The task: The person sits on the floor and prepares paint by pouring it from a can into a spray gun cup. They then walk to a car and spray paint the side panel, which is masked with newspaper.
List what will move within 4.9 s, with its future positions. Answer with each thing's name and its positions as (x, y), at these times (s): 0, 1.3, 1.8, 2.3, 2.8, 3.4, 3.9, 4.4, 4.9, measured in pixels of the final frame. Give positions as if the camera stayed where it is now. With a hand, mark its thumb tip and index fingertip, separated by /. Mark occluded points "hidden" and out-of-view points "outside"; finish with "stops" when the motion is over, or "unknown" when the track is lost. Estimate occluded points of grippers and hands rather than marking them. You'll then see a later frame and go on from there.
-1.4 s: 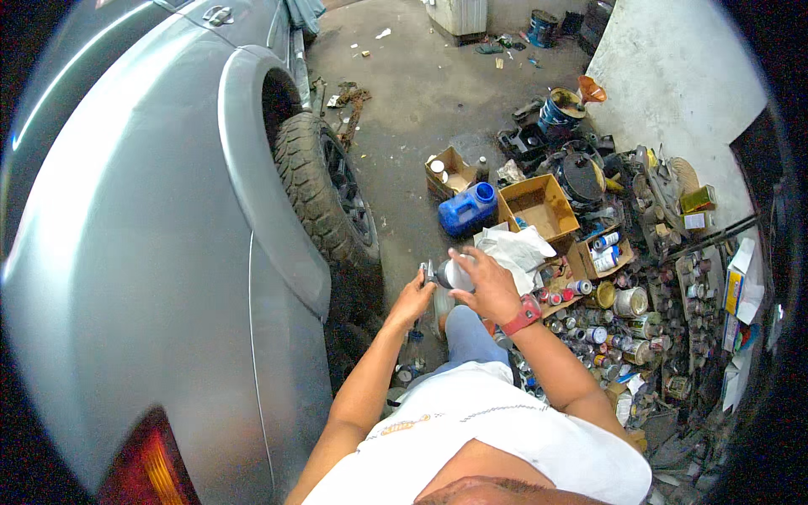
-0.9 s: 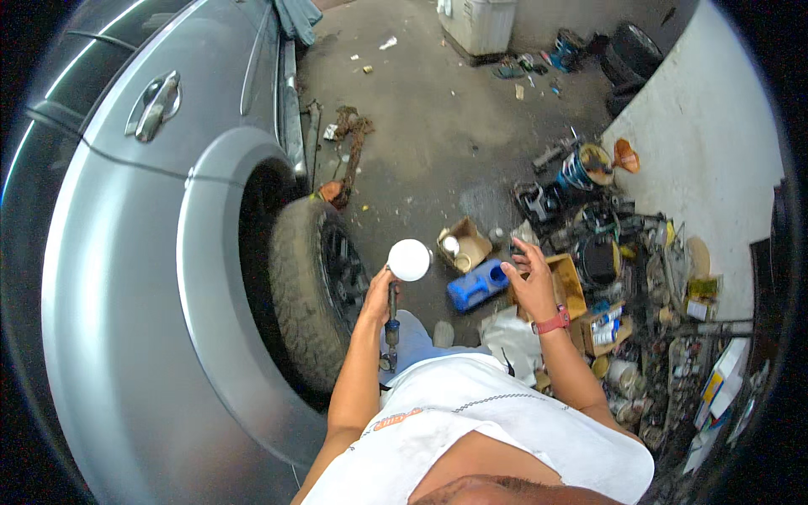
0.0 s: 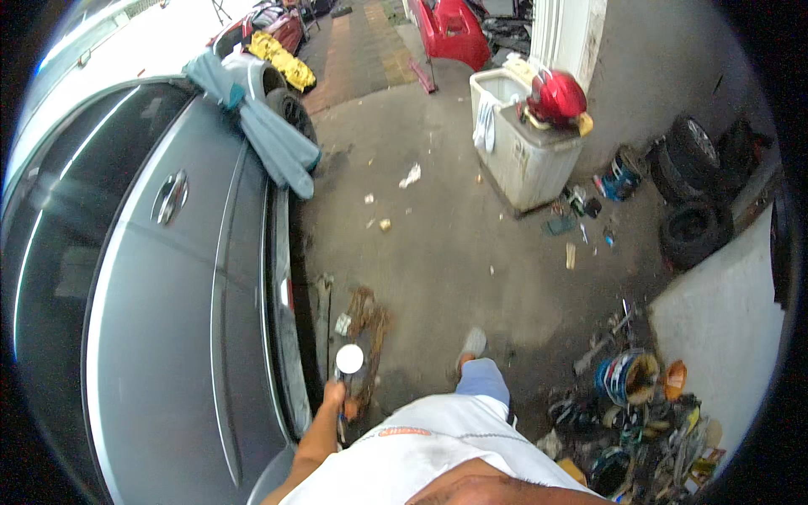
spray gun with white-lidded metal cup: (346, 369) (336, 154) (340, 135) (307, 84) (319, 68) (312, 49) (325, 36) (325, 32) (323, 22)
left hand: (344, 387)/(344, 383) (338, 158)/(338, 159) (345, 134)/(347, 136) (310, 84)/(310, 86) (322, 68)/(323, 69) (314, 49)/(315, 50) (326, 36)/(326, 37) (328, 31)/(328, 32) (326, 21)/(325, 23)
right hand: (524, 450)/(531, 453) (432, 91)/(437, 92) (388, 56)/(391, 56) (416, 83)/(420, 86) (381, 26)/(385, 26) (379, 37)/(384, 39) outside outside outside

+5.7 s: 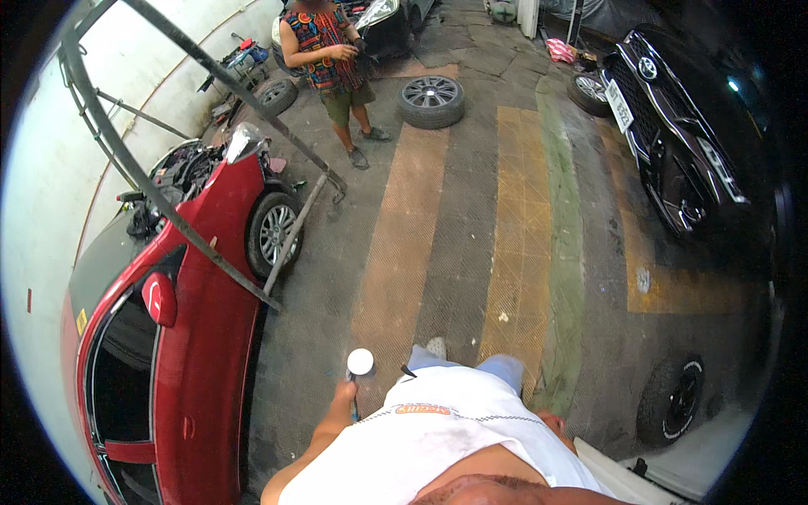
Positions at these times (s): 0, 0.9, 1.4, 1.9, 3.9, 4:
spray gun with white-lidded metal cup: (357, 370) (430, 237) (424, 114) (449, 70) (437, 1) outside
left hand: (348, 388)/(348, 388) (433, 247)/(431, 252) (426, 115)/(425, 118) (450, 70)/(446, 75) (440, 1)/(438, 3) outside/(438, 0)
right hand: (523, 405)/(529, 406) (560, 144)/(563, 145) (558, 170)/(557, 174) (544, 83)/(545, 86) (499, 8)/(503, 11) (498, 8)/(502, 11)

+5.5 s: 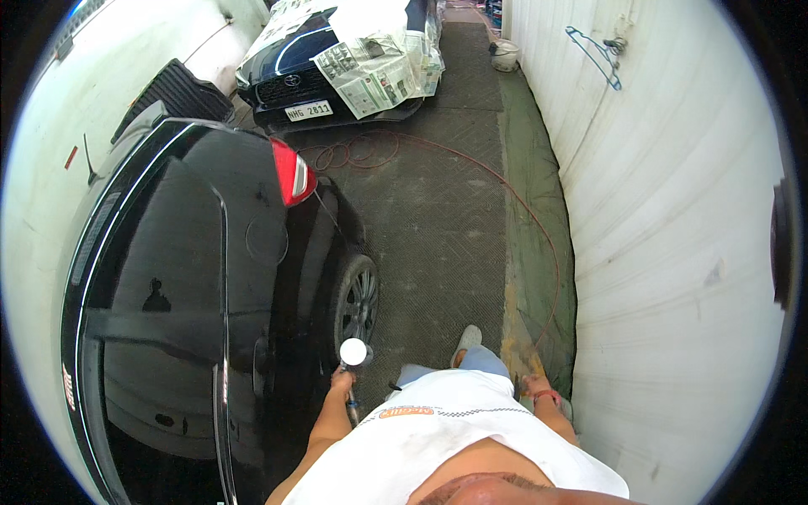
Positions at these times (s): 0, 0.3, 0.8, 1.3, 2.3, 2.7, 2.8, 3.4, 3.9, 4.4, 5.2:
spray gun with white-lidded metal cup: (351, 361) (380, 351) (385, 248) (342, 161) (234, 130) (216, 144) (210, 147) (182, 178) (154, 177) (154, 186) (149, 208)
red air hose: (486, 169) (486, 169) (486, 169) (486, 169) (486, 169) (486, 169) (486, 169) (486, 169) (486, 169) (486, 169) (217, 181)
left hand: (353, 378)/(349, 366) (380, 371)/(376, 368) (384, 260)/(381, 264) (345, 163)/(337, 166) (235, 133)/(229, 137) (217, 144)/(213, 151) (210, 145)/(208, 151) (183, 176)/(183, 178) (155, 176)/(155, 179) (153, 184)/(154, 187) (149, 208)/(151, 209)
right hand: (525, 376)/(529, 377) (555, 288)/(560, 288) (526, 218)/(529, 221) (460, 124)/(464, 124) (271, 127)/(272, 129) (231, 127)/(233, 129) (226, 126)/(227, 127) (231, 127)/(238, 125) (205, 148)/(211, 147) (190, 153)/(194, 154) (203, 193)/(211, 194)

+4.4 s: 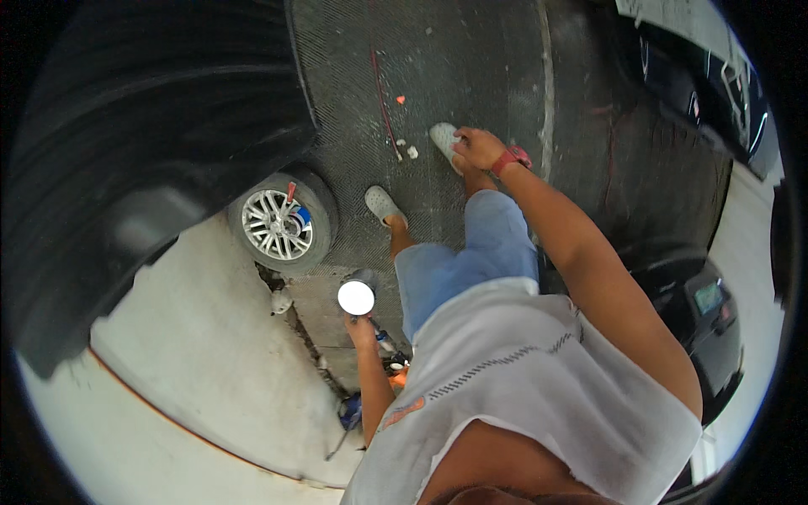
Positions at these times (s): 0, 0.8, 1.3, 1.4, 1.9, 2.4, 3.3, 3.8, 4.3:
spray gun with white-lidded metal cup: (356, 307) (336, 321) (316, 288) (311, 268) (299, 189) (251, 169) (357, 312) (339, 322) (260, 282)
red air hose: (381, 95) (396, 119) (474, 82) (506, 112) (516, 184) (479, 347) (514, 286) (504, 274) (484, 276)
left hand: (359, 311)/(355, 306) (350, 328)/(345, 318) (319, 290)/(313, 283) (315, 275)/(309, 261) (304, 205)/(304, 187) (258, 174)/(266, 192) (348, 309)/(368, 317) (337, 317)/(358, 325) (272, 278)/(295, 296)
right hand: (453, 149)/(458, 138) (387, 166)/(404, 157) (526, 235)/(525, 233) (538, 259)/(538, 256) (557, 360)/(562, 361) (550, 399)/(563, 390) (470, 402)/(479, 382) (456, 394)/(464, 373) (440, 398)/(447, 378)

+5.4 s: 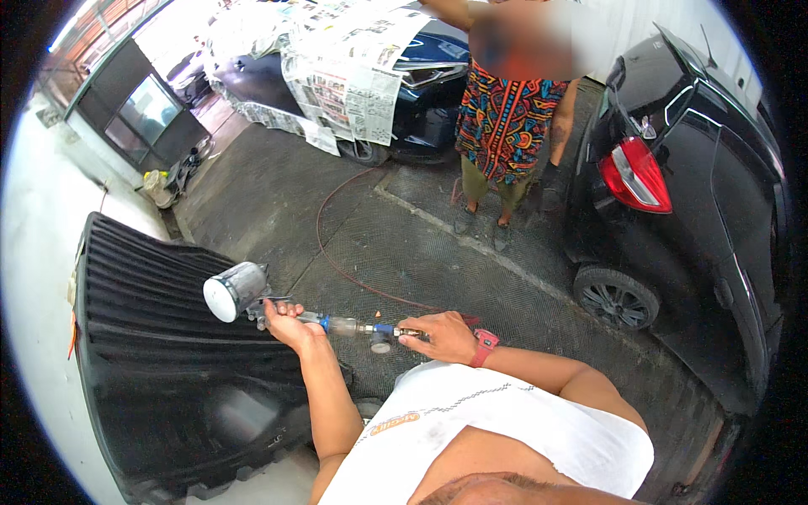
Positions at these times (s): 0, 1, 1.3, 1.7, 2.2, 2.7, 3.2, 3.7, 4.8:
spray gun with white-lidded metal cup: (254, 299) (242, 250) (284, 294) (353, 293) (449, 279) (493, 318) (503, 306) (469, 286) (313, 189)
red air hose: (347, 275) (352, 269) (339, 263) (331, 224) (338, 254) (357, 252) (370, 246) (355, 249) (275, 175)
left hand: (264, 300)/(274, 307) (245, 260)/(255, 269) (300, 290)/(303, 294) (361, 301)/(364, 302) (409, 320)/(418, 311) (390, 331)/(390, 331) (389, 316)/(393, 320) (376, 403)/(377, 413) unknown
right hand: (404, 343)/(400, 324) (383, 338)/(383, 346) (422, 318)/(423, 304) (402, 335)/(396, 300) (442, 304)/(438, 272) (481, 337)/(482, 317) (495, 323)/(495, 306) (463, 307)/(459, 286) (302, 200)/(314, 196)

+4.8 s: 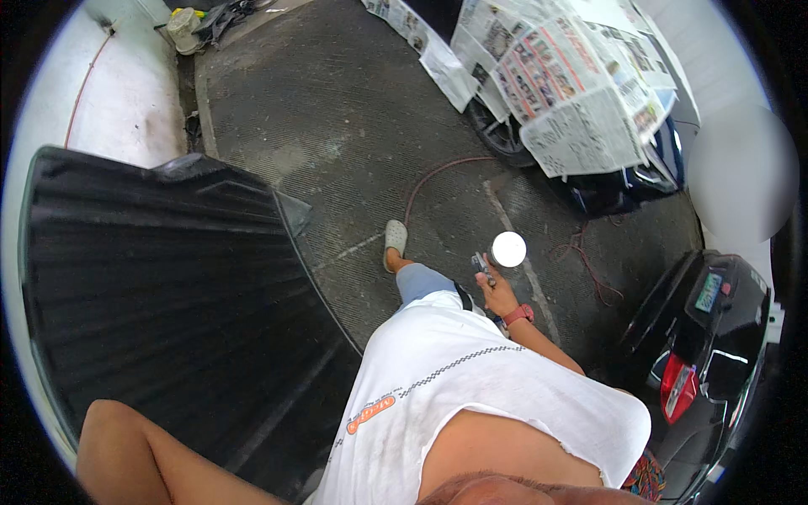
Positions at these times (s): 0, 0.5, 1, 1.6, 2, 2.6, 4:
spray gun with white-lidded metal cup: (494, 260) (430, 104) (362, 44) outside outside outside outside
red air hose: (429, 175) (384, 127) (389, 41) outside outside outside outside
right hand: (477, 276)/(484, 261) (422, 108)/(425, 109) (349, 45)/(358, 48) outside outside outside outside

